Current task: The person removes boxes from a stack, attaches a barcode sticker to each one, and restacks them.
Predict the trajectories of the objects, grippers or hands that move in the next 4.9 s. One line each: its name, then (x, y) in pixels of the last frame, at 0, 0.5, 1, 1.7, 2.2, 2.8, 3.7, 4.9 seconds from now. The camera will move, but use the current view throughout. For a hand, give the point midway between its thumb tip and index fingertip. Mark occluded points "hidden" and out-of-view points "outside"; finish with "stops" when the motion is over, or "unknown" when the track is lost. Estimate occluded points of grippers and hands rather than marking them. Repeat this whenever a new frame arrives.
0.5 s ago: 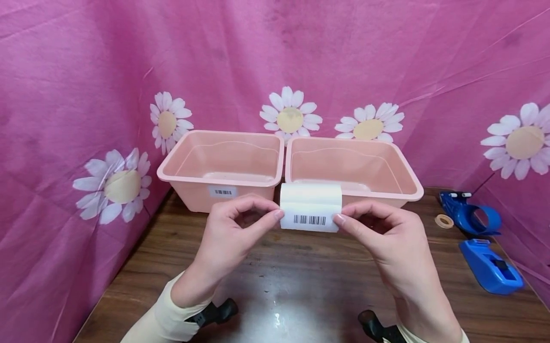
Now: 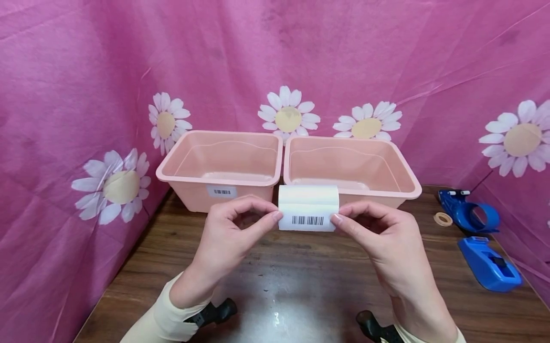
white barcode sticker: (307, 220) (299, 227) (299, 212) (291, 217) (291, 228) (299, 223) (312, 231) (327, 236)
curled white backing paper: (308, 204) (297, 209) (296, 194) (281, 200) (284, 203) (276, 200) (264, 217) (291, 284)
left hand: (286, 217) (277, 209) (281, 208) (294, 225) (294, 227) (278, 222) (248, 230) (279, 291)
right hand: (341, 218) (331, 224) (318, 217) (297, 230) (303, 230) (318, 221) (343, 231) (362, 233)

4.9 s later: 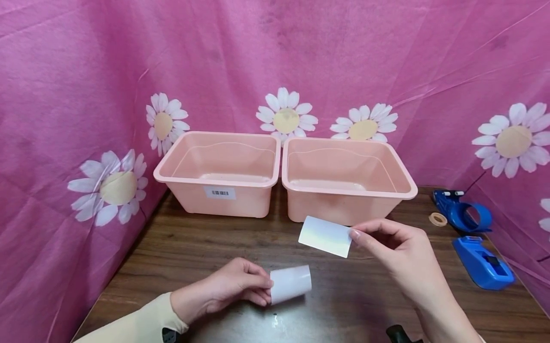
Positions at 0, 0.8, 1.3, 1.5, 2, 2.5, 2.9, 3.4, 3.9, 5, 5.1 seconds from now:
white barcode sticker: (326, 236) (325, 242) (311, 217) (304, 209) (298, 201) (301, 197) (304, 199) (306, 203) (312, 208) (334, 214) (338, 216)
curled white backing paper: (290, 284) (296, 305) stops
left hand: (278, 291) (279, 295) (311, 236) (324, 228) (320, 220) (317, 220) (315, 219) (312, 217) (301, 213) (322, 216) (328, 218)
right hand: (360, 232) (358, 237) (341, 216) (331, 212) (319, 215) (317, 216) (315, 216) (314, 218) (335, 202) (355, 215) (359, 216)

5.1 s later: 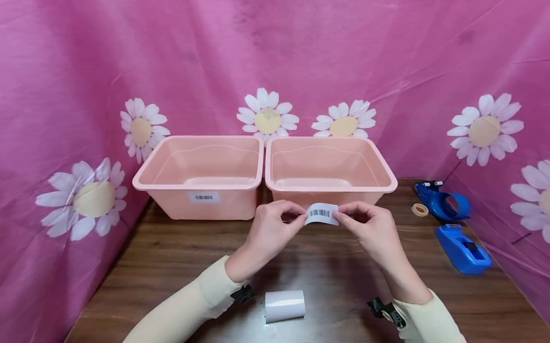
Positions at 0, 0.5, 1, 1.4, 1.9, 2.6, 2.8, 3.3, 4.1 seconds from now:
white barcode sticker: (321, 213) (326, 207) (327, 202) stops
left hand: (312, 216) (321, 212) (322, 209) (321, 208) (318, 209) (331, 211) (325, 208) (331, 207) (319, 207)
right hand: (342, 212) (345, 210) (347, 205) (348, 201) (348, 199) (339, 203) (341, 201) (340, 200) (348, 202)

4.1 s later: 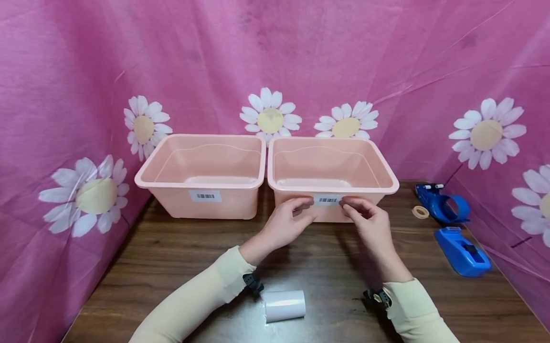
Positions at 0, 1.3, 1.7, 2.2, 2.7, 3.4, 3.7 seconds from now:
white barcode sticker: (328, 200) (327, 200) (327, 200) (327, 200) (325, 200) (333, 176) (328, 149)
pink plastic box: (332, 178) (332, 178) (332, 178) (330, 179) (329, 180) (335, 157) (333, 131)
left hand: (321, 207) (151, 172) stops
right hand: (349, 203) (398, 181) (397, 180) unknown

